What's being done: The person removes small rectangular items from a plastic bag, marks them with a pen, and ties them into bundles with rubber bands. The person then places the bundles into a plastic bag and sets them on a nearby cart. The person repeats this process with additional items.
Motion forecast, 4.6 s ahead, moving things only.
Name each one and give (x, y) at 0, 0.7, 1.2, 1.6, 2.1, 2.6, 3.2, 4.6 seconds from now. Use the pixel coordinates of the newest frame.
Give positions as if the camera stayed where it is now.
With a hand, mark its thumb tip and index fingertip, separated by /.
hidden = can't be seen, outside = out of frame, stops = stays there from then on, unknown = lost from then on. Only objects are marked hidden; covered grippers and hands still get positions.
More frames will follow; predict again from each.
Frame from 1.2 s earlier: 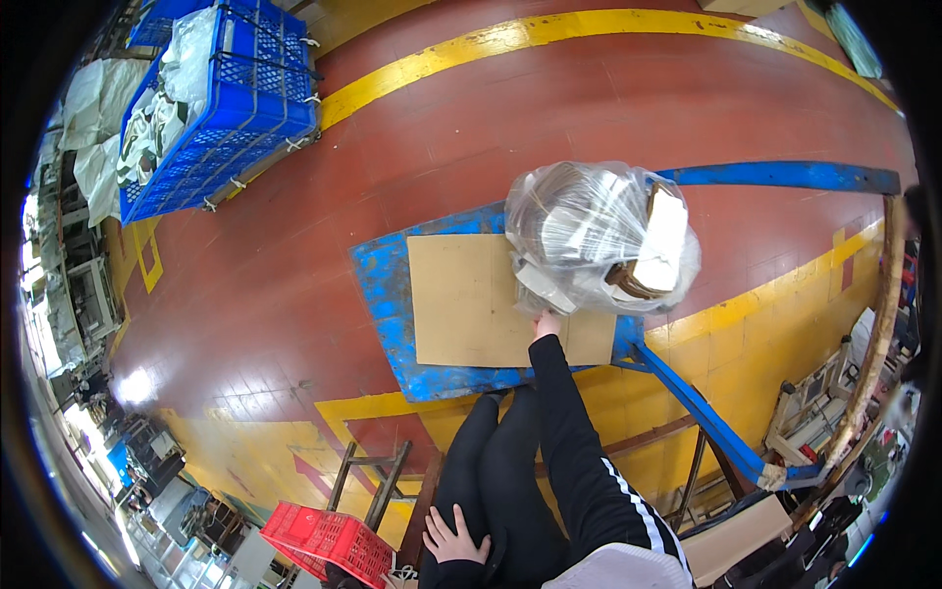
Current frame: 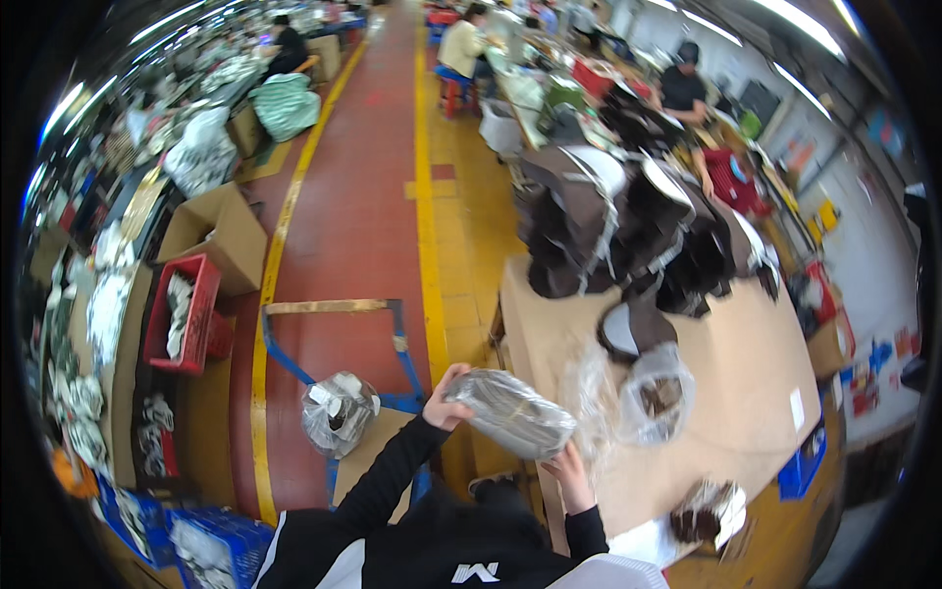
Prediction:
clear plastic bag: (511, 412) (687, 465) (664, 475) (656, 466) (664, 437) (614, 455) (611, 454) (629, 475)
rubber-banded stack of small rectangular pieces: (511, 412) (774, 451) (755, 459) (745, 446) (755, 416) stops
left hand: (467, 415)/(466, 369) (673, 484)/(691, 472) (657, 468)/(660, 466) (654, 469)/(644, 469) (659, 457)/(670, 454) (594, 473)/(594, 469) (582, 466)/(579, 465) (632, 428)/(652, 432)
right hand: (555, 451)/(555, 433) (670, 499)/(687, 493) (672, 488)/(678, 484) (662, 481)/(657, 480) (667, 470)/(675, 472) (593, 481)/(600, 481) (598, 475)/(605, 474) (630, 513)/(631, 515)

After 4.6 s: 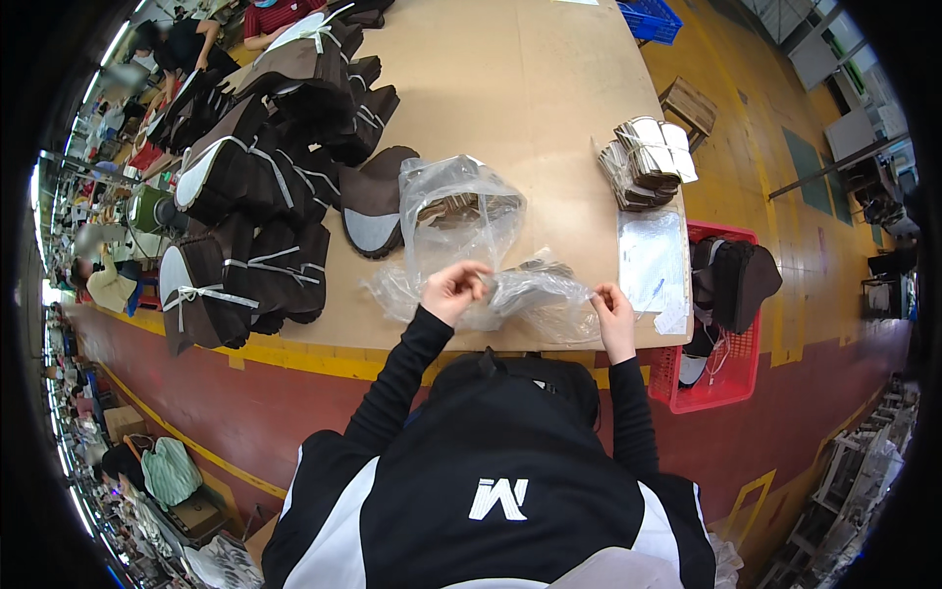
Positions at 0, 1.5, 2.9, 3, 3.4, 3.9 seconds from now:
clear plastic bag: (539, 299) (555, 317) (554, 323) (580, 317) (599, 316) (520, 243)
rubber-banded stack of small rectangular pieces: (527, 294) (527, 294) (562, 315) (589, 316) (607, 308) (628, 357)
left hand: (474, 291)/(488, 267) (522, 313)/(518, 317) (534, 202)/(536, 214) (559, 239)/(554, 232) (582, 305)/(597, 293) (404, 122)/(410, 125)
right hand: (592, 297)/(596, 294) (627, 307)/(627, 306) (598, 311)/(565, 298) (600, 312)/(569, 298) (575, 320)/(591, 298) (619, 334)/(585, 312)

